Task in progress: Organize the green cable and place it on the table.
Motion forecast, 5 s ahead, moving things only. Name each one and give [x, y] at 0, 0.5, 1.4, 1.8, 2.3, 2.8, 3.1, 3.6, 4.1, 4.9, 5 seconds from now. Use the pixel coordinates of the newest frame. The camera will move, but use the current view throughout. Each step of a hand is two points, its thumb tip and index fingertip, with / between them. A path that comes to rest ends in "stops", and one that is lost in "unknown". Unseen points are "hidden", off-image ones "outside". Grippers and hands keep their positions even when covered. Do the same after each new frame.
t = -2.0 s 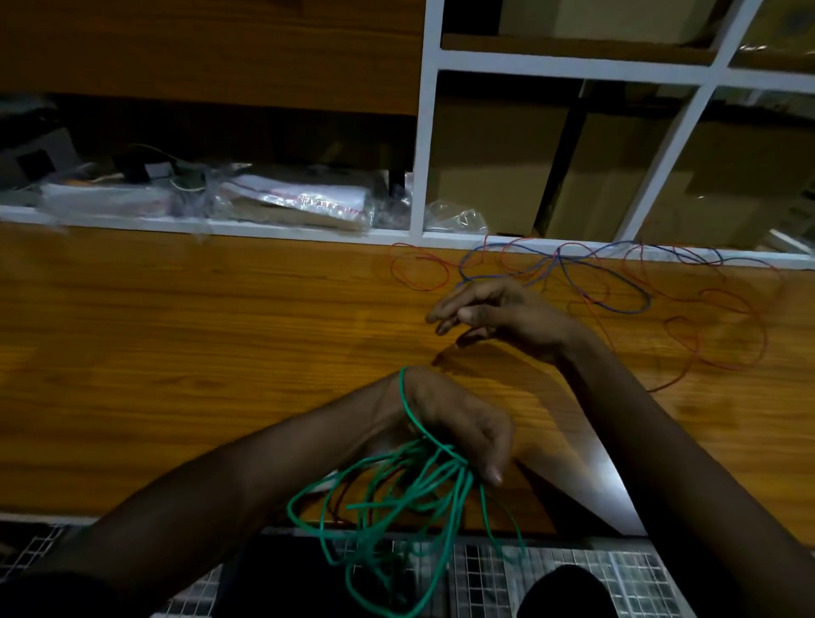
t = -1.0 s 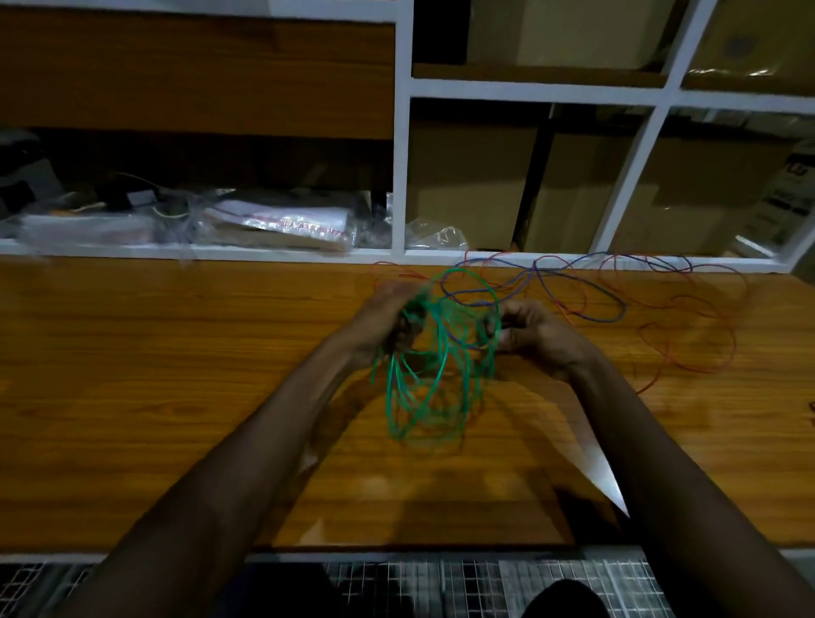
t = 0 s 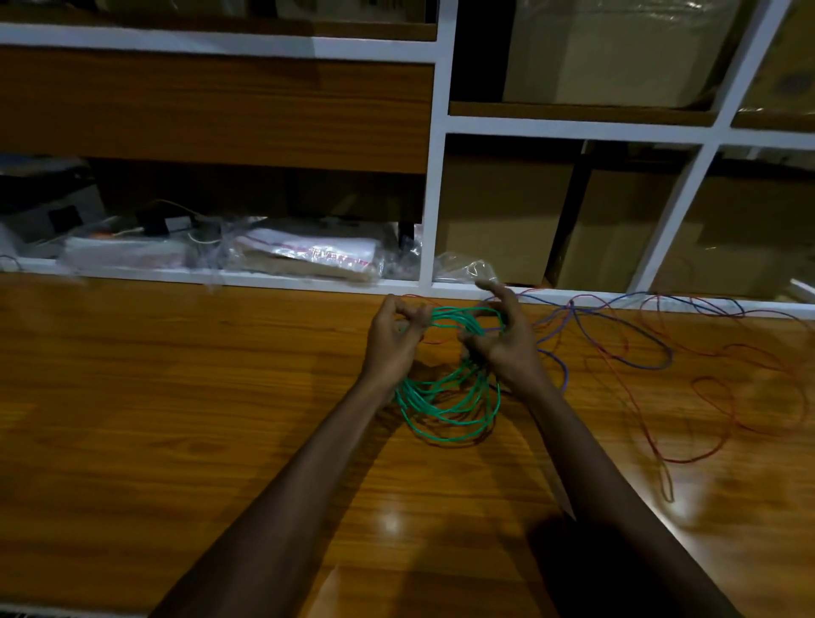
green cable: [450, 373] [448, 387] [457, 380] [464, 400] [470, 392] [487, 384] [444, 357] [465, 388] [518, 388] stops
left hand: [427, 305]/[416, 319] [439, 321]/[430, 338] [460, 329]/[454, 339] [477, 346]/[465, 374] [485, 353]/[478, 364] [497, 365]/[487, 391] [497, 387]/[473, 390] [530, 410]/[509, 422] [583, 409]/[565, 418] [582, 406]/[569, 411] [580, 403]/[564, 408]
right hand: [460, 339]/[472, 290] [455, 346]/[467, 339] [488, 303]/[487, 346] [499, 324]/[508, 351] [501, 322]/[502, 353] [518, 327]/[490, 345] [507, 331]/[488, 344] [666, 376]/[644, 384] outside outside outside

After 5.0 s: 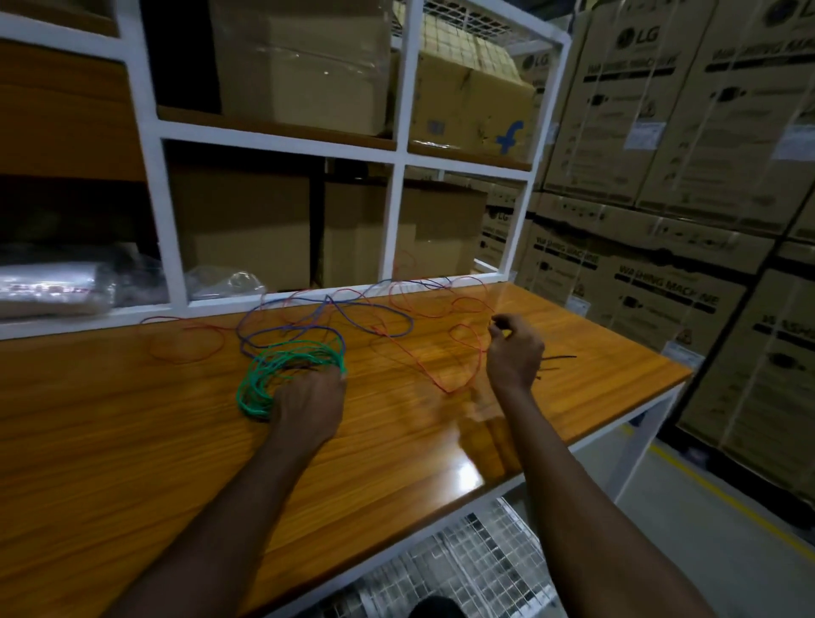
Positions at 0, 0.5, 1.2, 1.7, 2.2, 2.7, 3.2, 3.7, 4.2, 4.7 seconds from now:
green cable: [285, 372] [38, 390] [74, 384] [73, 379] [89, 365] [119, 354] [111, 351] [114, 354] [108, 349] [115, 341]
black twist tie: [504, 334] [209, 366] [218, 399] [202, 392] [185, 384] [186, 366] [185, 366] [187, 369] [189, 372] [187, 362]
left hand: [340, 372]/[331, 381] [122, 381]/[107, 400] [140, 384]/[131, 391] [149, 369]/[138, 390] [144, 357]/[141, 369] [170, 352]/[162, 374] [170, 355]/[162, 361] [176, 355]/[169, 360] [166, 347]/[158, 350] [158, 341]/[156, 347]
right hand: [490, 329]/[491, 319] [211, 375]/[200, 375] [212, 392]/[228, 391] [200, 378]/[206, 385] [196, 390]/[200, 393] [193, 372]/[206, 375] [185, 371]/[185, 351] [192, 367]/[181, 348] [190, 369]/[196, 358] [193, 364]/[203, 364]

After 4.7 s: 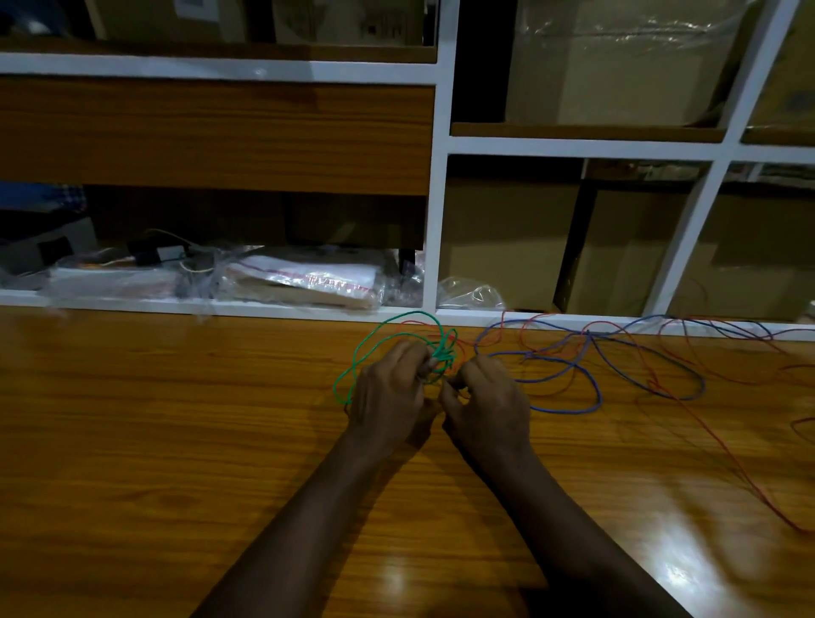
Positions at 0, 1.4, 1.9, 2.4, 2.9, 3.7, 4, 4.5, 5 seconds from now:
green cable: [395, 349] [402, 360] [403, 363] [396, 360] [389, 361] [385, 361] [388, 362] [393, 363] [400, 367]
black twist tie: [444, 381] [463, 381] [460, 378] [456, 375] [451, 368] [451, 373] [448, 374] [451, 375] [469, 368]
left hand: [428, 356]/[425, 362] [450, 396]/[446, 391] [452, 397]/[450, 388] [444, 374]/[437, 372] [439, 370]/[430, 372] [440, 370]/[431, 369] [442, 374]/[433, 375] [444, 379]/[436, 375] [459, 382]/[449, 379]
right hand: [449, 384]/[460, 388] [465, 380]/[456, 369] [465, 383]/[461, 382] [462, 374]/[459, 366] [450, 375]/[461, 352] [455, 372]/[462, 363] [451, 376]/[459, 365] [457, 379]/[456, 375] [475, 362]/[476, 357]

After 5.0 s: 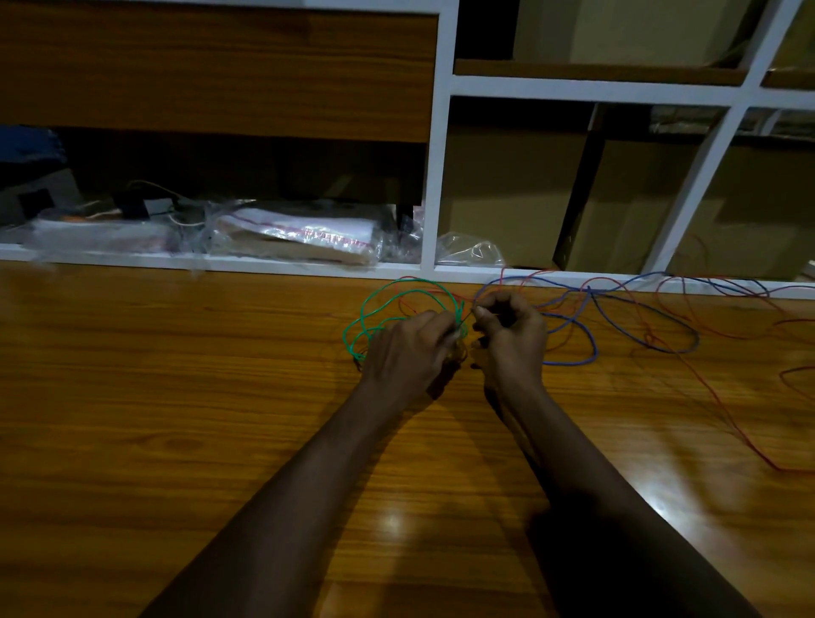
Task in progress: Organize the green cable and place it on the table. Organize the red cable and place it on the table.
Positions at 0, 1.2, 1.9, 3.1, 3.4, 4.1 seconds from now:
green cable: [400, 317] [407, 335] [376, 347] [368, 345] [291, 317] [226, 284]
black twist tie: [469, 319] [474, 331] [428, 362] [410, 357] hidden hidden
left hand: [459, 332]/[449, 330] [463, 351]/[455, 350] [411, 357]/[408, 346] [390, 361]/[385, 322] [324, 332]/[314, 299] [260, 296]/[244, 272]
right hand: [475, 313]/[476, 308] [482, 316]/[484, 319] [438, 356]/[423, 342] [455, 359]/[444, 324] [443, 355]/[429, 315] [429, 347]/[422, 310]

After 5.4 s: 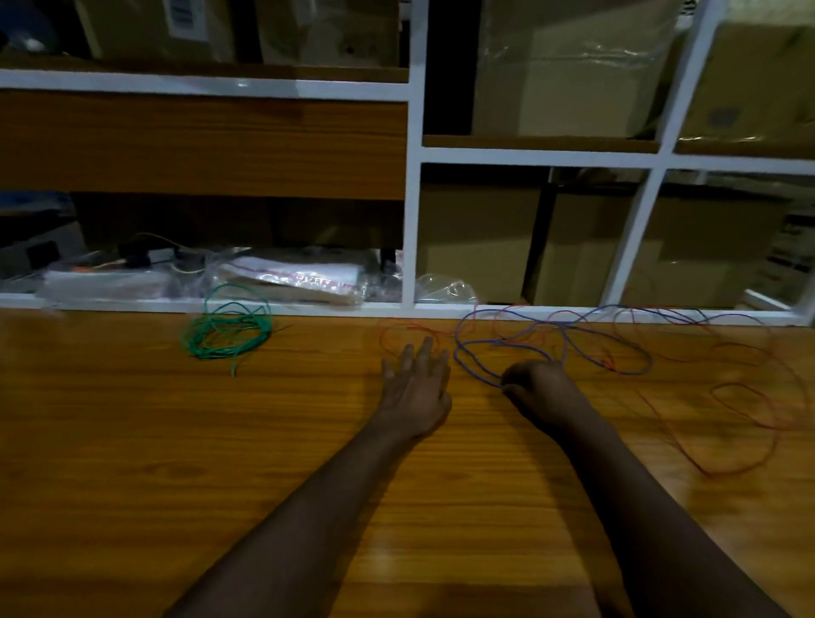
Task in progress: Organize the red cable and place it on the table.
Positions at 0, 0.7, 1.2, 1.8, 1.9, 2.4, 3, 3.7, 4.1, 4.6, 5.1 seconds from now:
red cable: [618, 367] [611, 371] [577, 368] [585, 369] [584, 367] [581, 363] [563, 367] [437, 337] [430, 339] [402, 339] [402, 342]
blue cable: [548, 345] [564, 346] [555, 357] stops
left hand: [446, 392]/[443, 346] [403, 371]/[388, 369] [371, 345]/[369, 350] [396, 349]/[400, 362] [390, 336]/[400, 342] [348, 319]/[363, 327] [374, 333]/[388, 329] [389, 337]/[408, 340] [397, 331]/[398, 347] [381, 342]/[395, 347] [383, 329]/[380, 335]
right hand: [509, 391]/[504, 386] [488, 365]/[480, 355] [452, 368]/[458, 377] [494, 342]/[489, 340] [481, 356]/[475, 355] [461, 364]/[457, 362] [438, 355]/[444, 359] [468, 328]/[473, 343] [444, 331]/[456, 340] [471, 346]/[475, 354] [461, 333]/[476, 341]

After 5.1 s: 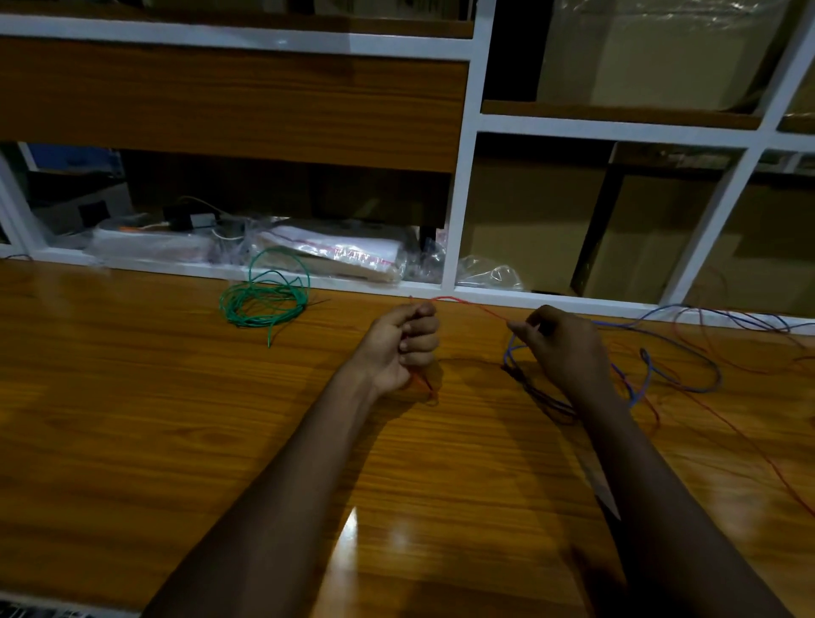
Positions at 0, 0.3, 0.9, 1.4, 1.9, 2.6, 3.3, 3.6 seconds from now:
red cable: [439, 325] [392, 323] [394, 332] [406, 339] [426, 336] [439, 362] [410, 334] [407, 324]
left hand: [427, 309]/[425, 315] [362, 286]/[360, 296] [382, 289]/[399, 300] [407, 298]/[414, 313] [439, 317]/[450, 332] [427, 321]/[425, 334] [380, 294]/[377, 304] [377, 287]/[377, 298]
right hand: [511, 320]/[526, 330] [555, 324]/[562, 340] [475, 370]/[462, 369] [486, 340]/[498, 349] [487, 326]/[490, 332] [474, 364]/[469, 324] [494, 357]/[491, 355] [538, 314]/[550, 328]

